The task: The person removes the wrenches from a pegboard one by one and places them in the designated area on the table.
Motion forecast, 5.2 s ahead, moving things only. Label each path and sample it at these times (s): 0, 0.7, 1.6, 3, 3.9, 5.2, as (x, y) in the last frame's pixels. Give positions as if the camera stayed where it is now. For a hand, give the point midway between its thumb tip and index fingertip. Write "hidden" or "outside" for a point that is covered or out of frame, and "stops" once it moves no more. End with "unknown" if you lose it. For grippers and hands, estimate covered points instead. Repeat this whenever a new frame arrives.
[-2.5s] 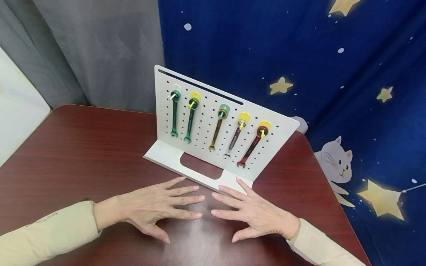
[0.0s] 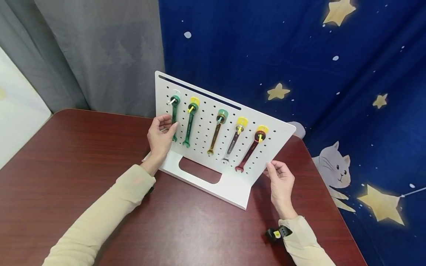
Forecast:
green combination wrench: (174, 120) (175, 121) (172, 128) (161, 132) (137, 141) (126, 151)
left hand: (168, 119) (170, 121) (169, 128) (157, 129) (133, 137) (123, 146)

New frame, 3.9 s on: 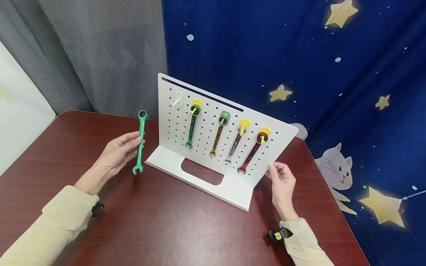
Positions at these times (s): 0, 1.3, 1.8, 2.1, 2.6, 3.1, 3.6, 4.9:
green combination wrench: (140, 142) (129, 153) (130, 155) (130, 155) (130, 156) (130, 156) (129, 156) hidden
left hand: (136, 138) (126, 147) (127, 151) (128, 151) (127, 153) (125, 154) (125, 154) (155, 137)

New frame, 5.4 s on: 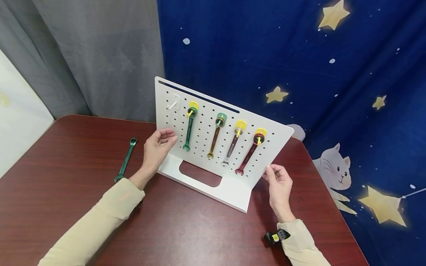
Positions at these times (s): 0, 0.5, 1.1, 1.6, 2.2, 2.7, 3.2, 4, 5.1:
green combination wrench: (190, 129) (190, 129) (192, 131) (191, 132) (191, 135) (188, 137) (188, 139) (182, 144) (177, 142)
left hand: (170, 135) (182, 133) (187, 135) (187, 137) (187, 139) (185, 141) (184, 143) (178, 148) (173, 146)

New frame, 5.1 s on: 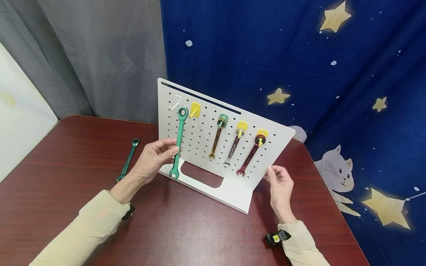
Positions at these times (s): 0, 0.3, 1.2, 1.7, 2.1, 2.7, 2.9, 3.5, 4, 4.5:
green combination wrench: (178, 143) (175, 144) (154, 151) (142, 153) (136, 153) (129, 155) (127, 156) (121, 157) (117, 158) (117, 159)
left hand: (175, 147) (170, 149) (150, 155) (138, 155) (131, 154) (124, 156) (122, 156) (117, 156) (114, 156) (113, 156)

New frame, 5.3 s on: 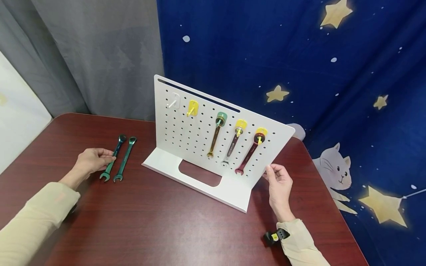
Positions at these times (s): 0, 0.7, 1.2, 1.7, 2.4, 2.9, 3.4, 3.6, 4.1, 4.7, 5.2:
left hand: (110, 157) (110, 159) (108, 159) (108, 159) (109, 152) (133, 146) (159, 149) (170, 150) (188, 150) (200, 148) (203, 147)

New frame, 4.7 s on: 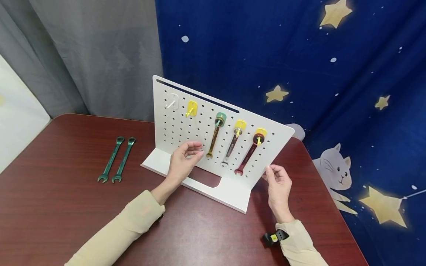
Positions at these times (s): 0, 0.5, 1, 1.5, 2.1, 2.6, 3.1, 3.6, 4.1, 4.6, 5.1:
gold combination wrench: (214, 138) (214, 138) (214, 138) (215, 139) (216, 140) (217, 140) (218, 141) (217, 145) (215, 149) (213, 153) (210, 155)
left hand: (199, 149) (203, 148) (207, 147) (210, 147) (212, 149) (212, 149) (213, 152) (214, 154) (212, 159) (209, 162) (205, 164)

